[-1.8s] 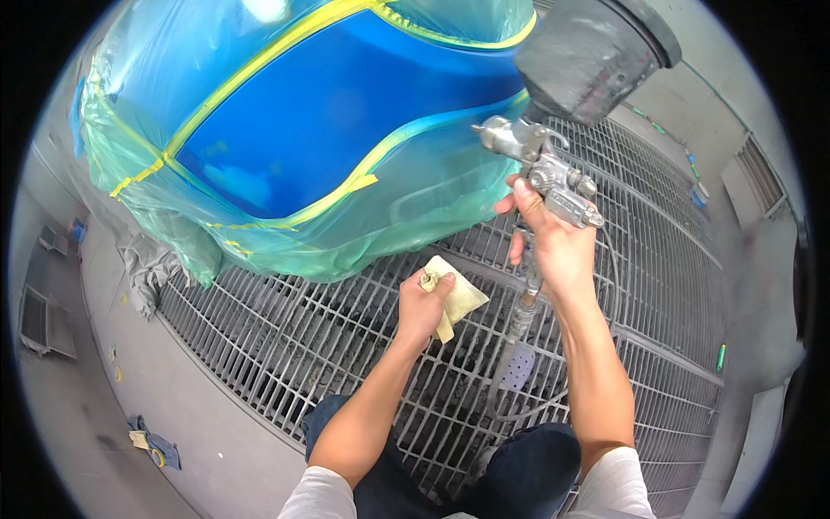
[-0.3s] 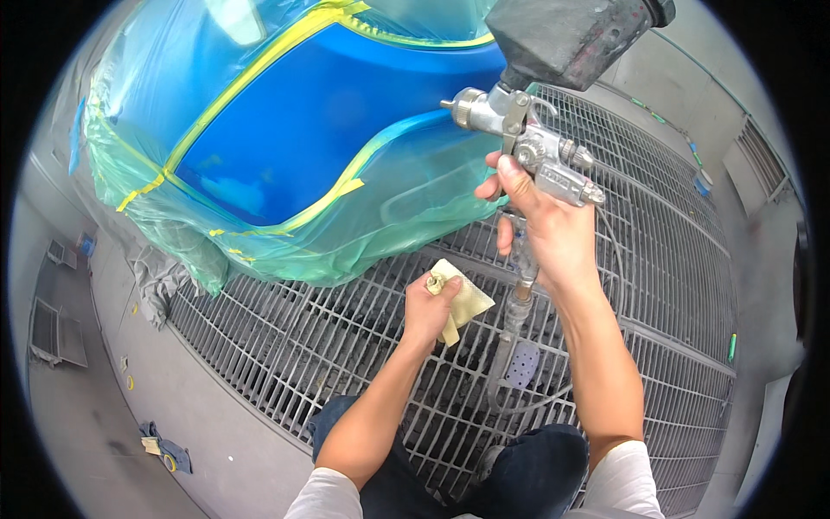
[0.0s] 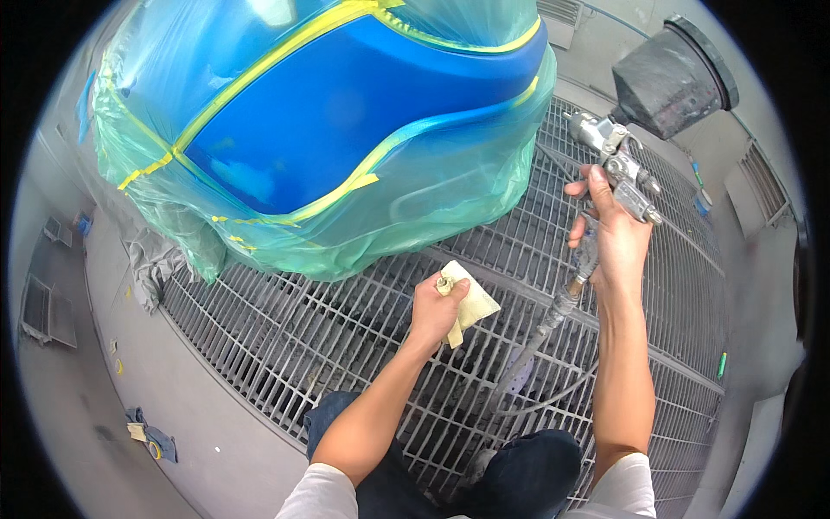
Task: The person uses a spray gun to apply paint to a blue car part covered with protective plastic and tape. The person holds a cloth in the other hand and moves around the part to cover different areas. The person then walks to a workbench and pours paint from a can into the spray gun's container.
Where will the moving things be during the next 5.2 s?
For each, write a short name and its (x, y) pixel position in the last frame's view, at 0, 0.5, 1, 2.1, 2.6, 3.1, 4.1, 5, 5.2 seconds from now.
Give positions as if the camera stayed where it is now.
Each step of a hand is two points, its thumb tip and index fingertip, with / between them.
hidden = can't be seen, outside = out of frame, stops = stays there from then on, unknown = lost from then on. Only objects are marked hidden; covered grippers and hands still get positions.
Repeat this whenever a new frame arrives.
metal spray gun with grey cup: (620, 145) (560, 103) (629, 136) (602, 154) (583, 179) (594, 184) (596, 168) (562, 178) (613, 168)
grey air hose: (494, 402) (508, 405) (517, 399) (558, 395) (564, 378) (534, 372) (512, 394) (503, 398) (491, 391)
right hand: (592, 168)/(584, 169) (538, 136)/(529, 143) (603, 147)/(593, 150) (589, 173)/(576, 174) (574, 200)/(556, 197) (573, 203)/(564, 197) (578, 186)/(566, 186) (539, 214)/(531, 204) (593, 188)/(587, 186)

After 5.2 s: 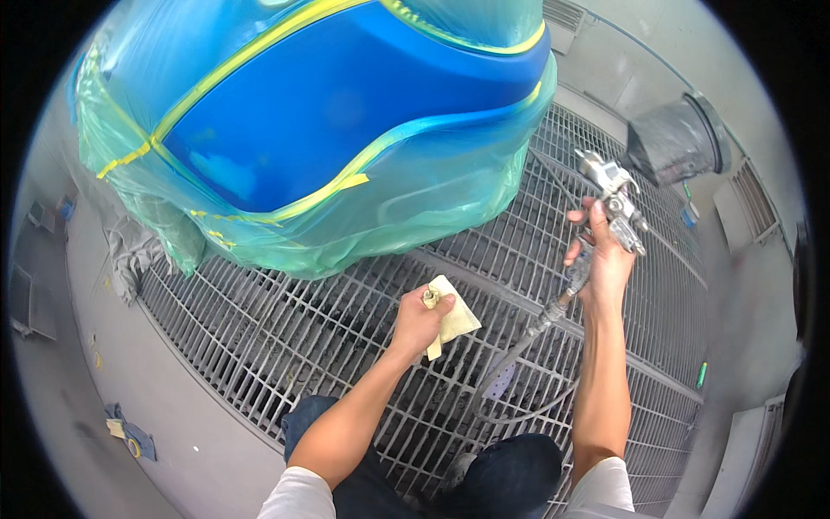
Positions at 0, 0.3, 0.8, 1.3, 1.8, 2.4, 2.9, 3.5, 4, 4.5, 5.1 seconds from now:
metal spray gun with grey cup: (616, 186) (598, 175) (593, 153) (581, 141) (627, 173) (642, 164) (575, 200) (447, 207) (287, 284) (309, 278) (327, 284)
pale yellow cloth: (453, 313) (465, 310) (456, 308) (461, 312) (456, 317) (449, 321) (420, 342) (370, 310) (351, 331) (325, 331) (334, 328)
grey air hose: (477, 405) (463, 410) (452, 400) (480, 404) (490, 400) (521, 393) (542, 392) (433, 441) (264, 446) (262, 433) (266, 437)
left hand: (452, 299)/(451, 299) (465, 295)/(467, 296) (455, 295)/(456, 295) (459, 298)/(461, 300) (457, 304)/(458, 305) (451, 307)/(451, 309) (420, 327)/(419, 328) (362, 297)/(363, 294) (363, 322)/(376, 307) (320, 316)/(324, 315) (328, 313)/(332, 313)
right hand: (594, 204)/(586, 201) (571, 209)/(571, 199) (567, 187)/(557, 184) (556, 185)/(546, 176) (597, 191)/(588, 188) (621, 172)/(610, 171) (559, 228)/(540, 221) (425, 250)/(417, 243) (269, 312)/(273, 312) (291, 300)/(298, 305) (307, 311)/(324, 301)

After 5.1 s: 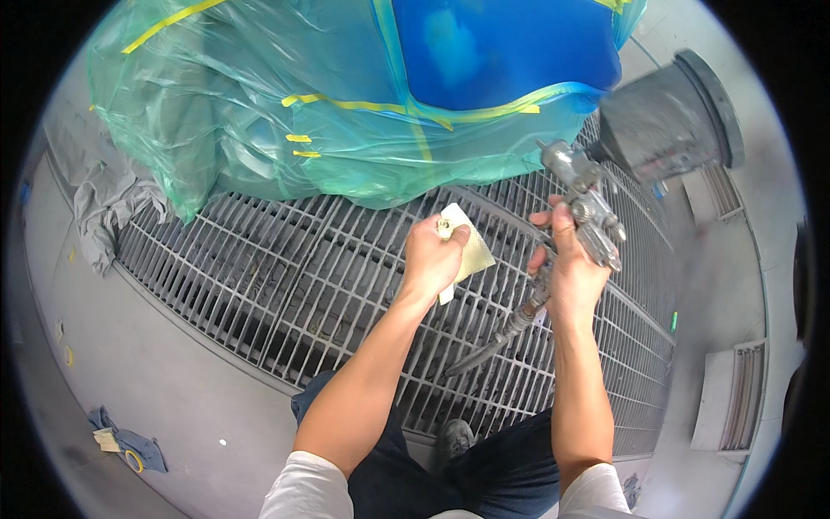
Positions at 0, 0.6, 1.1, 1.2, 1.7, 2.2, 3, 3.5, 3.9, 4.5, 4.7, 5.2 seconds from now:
metal spray gun with grey cup: (590, 182) (573, 172) (588, 159) (576, 158) (626, 139) (660, 137) (684, 110) (599, 34) (572, 99) (519, 125) (493, 187) (494, 220)
pale yellow cloth: (467, 245) (468, 246) (473, 244) (472, 244) (476, 243) (471, 245) (476, 246) (481, 244) (462, 236) (381, 239) (364, 243) (355, 259)
grey air hose: (454, 371) (462, 369) (467, 359) (468, 358) (467, 354) (473, 352) (485, 355) (460, 375) (406, 358) (354, 334) (349, 354) (372, 347)
left hand: (463, 229)/(462, 230) (466, 230)/(465, 231) (472, 231)/(471, 232) (471, 231)/(470, 231) (472, 230)/(471, 232) (468, 229)/(466, 231) (473, 230)/(471, 232) (476, 230)/(474, 229) (457, 219)/(455, 221) (379, 217)/(384, 215) (357, 222)/(358, 221) (350, 241)/(350, 242)
right hand: (563, 203)/(557, 198) (540, 203)/(535, 194) (554, 195)/(551, 185) (539, 197)/(535, 188) (595, 168)/(586, 164) (628, 159)/(620, 153) (655, 130)/(645, 129) (560, 86)/(560, 91) (528, 142)/(520, 142) (459, 158)/(455, 153) (455, 208)/(445, 204) (463, 237)/(463, 227)

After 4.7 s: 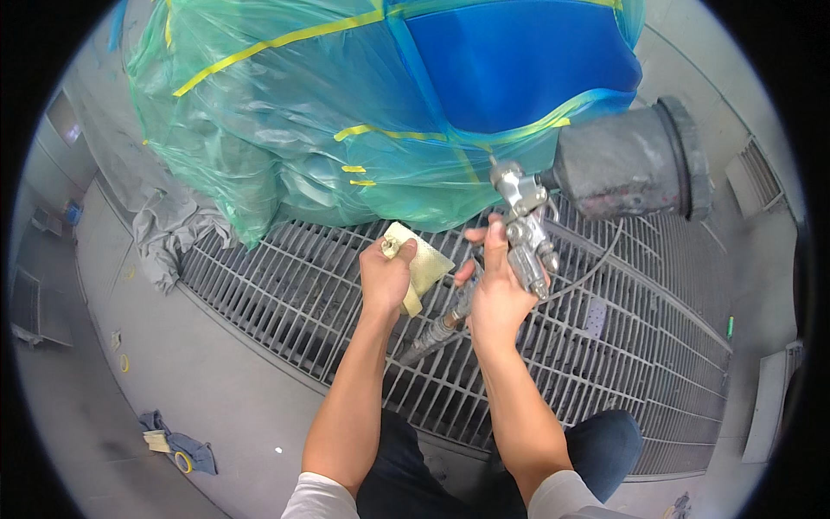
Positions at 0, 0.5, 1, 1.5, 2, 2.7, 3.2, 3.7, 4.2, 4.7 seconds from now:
metal spray gun with grey cup: (529, 201) (537, 233) (538, 230) (560, 228) (587, 204) (586, 188) (625, 187) (562, 187) (601, 178) (635, 169)
pale yellow cloth: (420, 262) (413, 277) (426, 279) (447, 283) (491, 270) (527, 266) (524, 263) (532, 265) (537, 262) (538, 260)
grey air hose: (405, 359) (427, 355) (484, 382) (497, 376) (482, 375) (468, 376) (466, 378) (463, 383) (467, 382) (469, 376)
left hand: (412, 243)/(414, 243) (408, 261)/(407, 262) (425, 264)/(424, 267) (448, 271)/(444, 274) (491, 259)/(486, 261) (528, 260)/(519, 261) (524, 259)/(515, 256) (532, 259)/(524, 260) (534, 257)/(529, 259) (535, 256)/(530, 256)
right hand: (496, 223)/(488, 221) (509, 251)/(509, 242) (519, 253)/(509, 245) (540, 251)/(530, 241) (560, 229)/(558, 218) (560, 218)/(559, 213) (601, 212)/(598, 210) (530, 229)/(535, 216) (569, 219)/(576, 209) (606, 200)/(610, 192)

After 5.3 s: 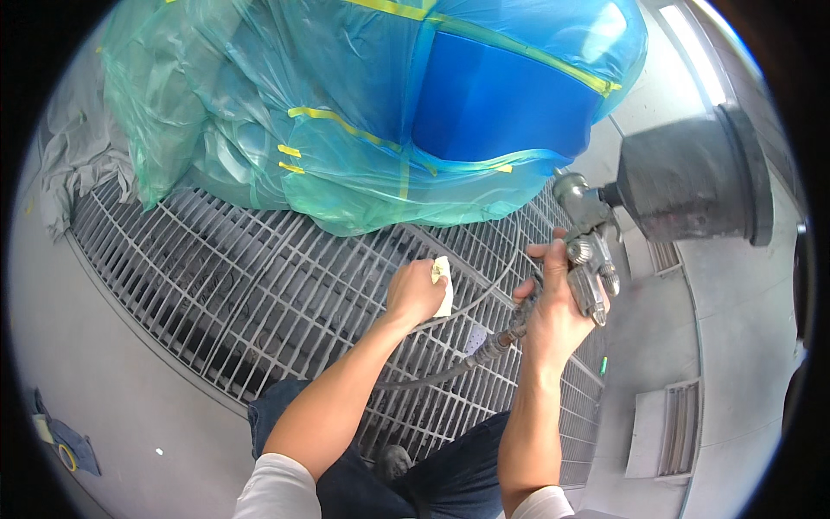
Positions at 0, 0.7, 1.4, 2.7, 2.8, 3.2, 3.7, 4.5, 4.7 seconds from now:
metal spray gun with grey cup: (590, 218) (591, 197) (589, 224) (488, 238) (473, 261) (476, 244) (468, 245) (485, 242) (494, 259)
pale yellow cloth: (444, 284) (436, 286) (413, 291) (361, 270) (360, 273) (346, 264) (349, 260) (343, 265) (354, 275)
grey air hose: (396, 385) (411, 395) (431, 377) (372, 352) (355, 369) (385, 353) (378, 369) (410, 373) (409, 383)
left hand: (443, 278)/(434, 276) (437, 280)/(429, 279) (415, 280)/(410, 279) (367, 259)/(365, 263) (362, 258)/(360, 262) (361, 258)/(361, 262) (362, 260)/(359, 263) (357, 257)/(355, 258) (360, 260)/(359, 263)
right hand: (552, 238)/(554, 228) (562, 229)/(560, 216) (565, 242)/(557, 232) (449, 256)/(455, 246) (439, 272)/(441, 264) (440, 267)/(441, 251) (437, 260)/(433, 251) (455, 269)/(449, 255) (465, 271)/(460, 259)

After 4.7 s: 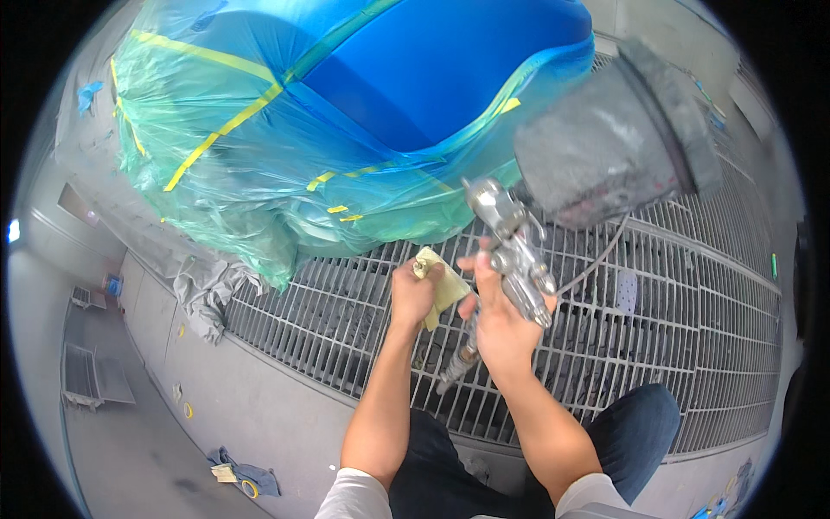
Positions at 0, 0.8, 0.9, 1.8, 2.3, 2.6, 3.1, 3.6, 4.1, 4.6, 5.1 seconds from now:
metal spray gun with grey cup: (512, 223) (530, 225) (509, 225) (630, 220) (566, 214) (549, 223) (528, 196) (556, 173) (600, 188) (582, 188) (606, 185)
pale yellow cloth: (441, 280) (449, 288) (443, 288) (457, 301) (466, 291) (468, 290) (521, 267) (546, 252) (540, 256) (539, 235) (546, 258)
grey air hose: (442, 387) (478, 381) (500, 384) (557, 304) (558, 355) (536, 372) (462, 397) (472, 408) (477, 404) (475, 407) (483, 400)
left hand: (440, 266)/(442, 268) (450, 278)/(445, 279) (450, 281)/(445, 281) (454, 287)/(451, 291) (467, 280)/(458, 286) (471, 291)/(464, 290) (519, 291)/(512, 284) (542, 269)/(541, 268) (525, 278)/(526, 274) (535, 245)/(530, 245) (532, 278)/(535, 276)
right hand: (473, 256)/(477, 241) (501, 261)/(497, 248) (498, 266)/(493, 250) (610, 229)/(601, 216) (555, 241)/(545, 231) (538, 260)/(529, 244) (505, 241)/(508, 225) (530, 215)/(531, 212) (578, 217)/(568, 231) (555, 223)/(554, 218) (586, 216)/(583, 211)

